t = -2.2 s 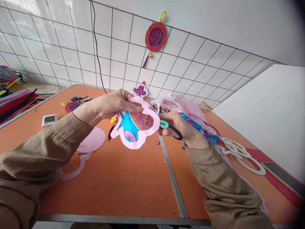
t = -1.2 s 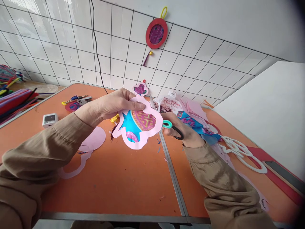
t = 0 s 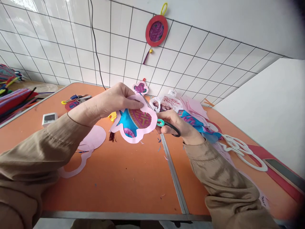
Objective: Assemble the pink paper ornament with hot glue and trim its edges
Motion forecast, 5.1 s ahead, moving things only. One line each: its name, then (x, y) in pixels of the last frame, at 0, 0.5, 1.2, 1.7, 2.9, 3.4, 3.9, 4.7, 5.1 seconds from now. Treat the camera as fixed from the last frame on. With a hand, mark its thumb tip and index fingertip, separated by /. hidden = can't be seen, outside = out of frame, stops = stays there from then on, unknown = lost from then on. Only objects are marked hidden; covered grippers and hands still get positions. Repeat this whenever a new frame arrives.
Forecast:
pink paper ornament with blue fabric and tassel: (135, 121) (135, 121) (136, 124) (137, 124) (136, 127) (140, 125) (143, 122) stops
black-handled scissors: (160, 118) (159, 118) (160, 120) (159, 119) (160, 122) (163, 123) (166, 122) stops
left hand: (143, 107)/(138, 109) (145, 112)/(142, 111) (146, 113)/(143, 112) (147, 114)/(144, 112) (148, 117)/(145, 115) (150, 113)/(146, 113) (152, 108)/(145, 111) (152, 108)/(143, 110) (152, 107)/(145, 109)
right hand: (163, 133)/(156, 130) (161, 133)/(155, 129) (160, 133)/(157, 129) (159, 134)/(150, 129) (170, 141)/(155, 133) (155, 136)/(153, 128) (149, 130)/(156, 126) stops

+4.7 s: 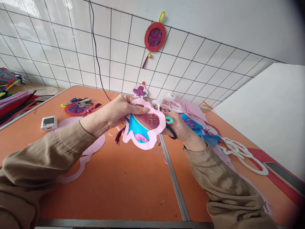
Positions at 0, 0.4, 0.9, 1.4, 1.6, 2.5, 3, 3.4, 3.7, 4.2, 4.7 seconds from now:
right hand: (150, 134)/(154, 129) (150, 133)/(155, 129) (156, 135)/(160, 128) (159, 135)/(157, 129) (156, 136)/(159, 130) (148, 141)/(151, 137) (147, 136)/(150, 130) (146, 135)/(150, 130) (148, 137)/(149, 130) (147, 134)/(151, 129) (147, 134)/(149, 128)

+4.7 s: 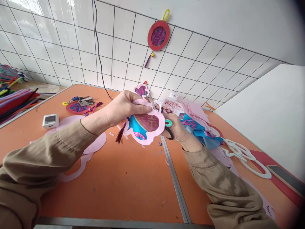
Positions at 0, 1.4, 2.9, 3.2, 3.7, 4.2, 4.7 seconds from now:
pink paper ornament with blue fabric and tassel: (144, 124) (139, 126) (143, 131) (143, 129) (147, 131) (147, 128) (148, 126)
black-handled scissors: (166, 127) (161, 124) (165, 111) (166, 109) (167, 109) (167, 108) (169, 108)
left hand: (154, 110)/(149, 115) (150, 113)/(145, 114) (156, 116)/(146, 122) (152, 113)/(148, 121) (155, 124)/(146, 126) (146, 101)/(140, 101) (141, 99)/(134, 103)
right hand: (148, 134)/(151, 128) (147, 135)/(149, 129) (155, 127)/(153, 120) (151, 129)/(151, 118) (151, 126)/(153, 114) (152, 124)/(155, 114) (153, 122)/(155, 111)

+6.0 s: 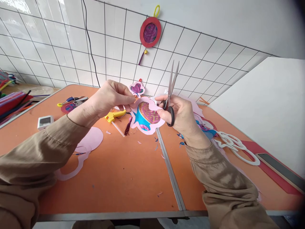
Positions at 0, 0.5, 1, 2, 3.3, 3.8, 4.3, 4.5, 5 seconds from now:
pink paper ornament with blue fabric and tassel: (147, 116) (149, 115) (149, 115) (149, 126) (149, 114) (152, 119) (151, 123) (150, 125) (149, 125)
black-handled scissors: (169, 99) (172, 96) (171, 98) (168, 102) (181, 94) (177, 94) (173, 96) (173, 97) (171, 100)
left hand: (137, 101)/(134, 104) (141, 103)/(133, 106) (143, 104)/(130, 106) (150, 118)/(149, 117) (148, 96)/(142, 107) (126, 83)/(116, 99) (156, 118)/(140, 119) (158, 117)/(138, 123) (157, 119)/(147, 123)
right hand: (153, 111)/(155, 103) (154, 110)/(157, 102) (157, 110)/(156, 101) (152, 119)/(152, 109) (162, 104)/(166, 93) (162, 109)/(162, 99) (158, 111)/(157, 103) (156, 112)/(159, 105) (154, 115)/(155, 107)

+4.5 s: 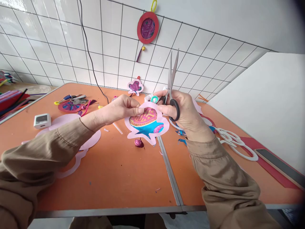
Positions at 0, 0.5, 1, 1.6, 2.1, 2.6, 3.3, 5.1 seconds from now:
pink paper ornament with blue fabric and tassel: (147, 121) (145, 121) (144, 121) (143, 118) (142, 121) (142, 120) (141, 127) (140, 125)
black-handled scissors: (170, 92) (167, 95) (167, 96) (162, 99) (159, 101) (160, 101) (167, 118) (169, 118)
left hand: (154, 112)/(134, 119) (153, 115)/(144, 119) (154, 113)/(148, 115) (150, 104)/(141, 112) (153, 112)/(149, 113) (151, 110)/(145, 112) (152, 116)/(147, 118) (151, 115)/(146, 116)
right hand: (153, 108)/(155, 101) (151, 111)/(152, 102) (150, 111)/(150, 102) (149, 116)/(150, 104) (146, 119)/(145, 104) (149, 120)/(146, 106) (170, 137)/(166, 128) (170, 135)/(166, 130)

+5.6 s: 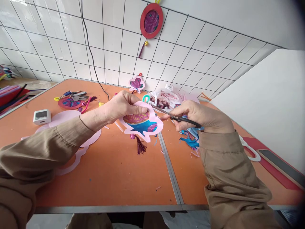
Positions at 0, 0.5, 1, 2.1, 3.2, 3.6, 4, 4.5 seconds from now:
pink paper ornament with blue fabric and tassel: (141, 122) (141, 121) (140, 122) (142, 119) (144, 115) (144, 115) (148, 111) (153, 105)
black-handled scissors: (172, 116) (171, 116) (171, 115) (161, 101) (166, 98) (172, 93) (174, 92) (185, 85)
left hand: (152, 113)/(147, 112) (152, 112)/(147, 112) (151, 113)/(146, 113) (153, 109)/(146, 110) (152, 108)/(144, 108) (152, 102)/(141, 105) (131, 74)/(139, 94) (131, 78)/(143, 99)
right hand: (171, 133)/(180, 130) (169, 129)/(160, 124) (168, 129)/(160, 122) (148, 117)/(147, 100) (152, 114)/(148, 99) (155, 109)/(155, 96) (159, 106)/(158, 92) (161, 96)/(166, 87)

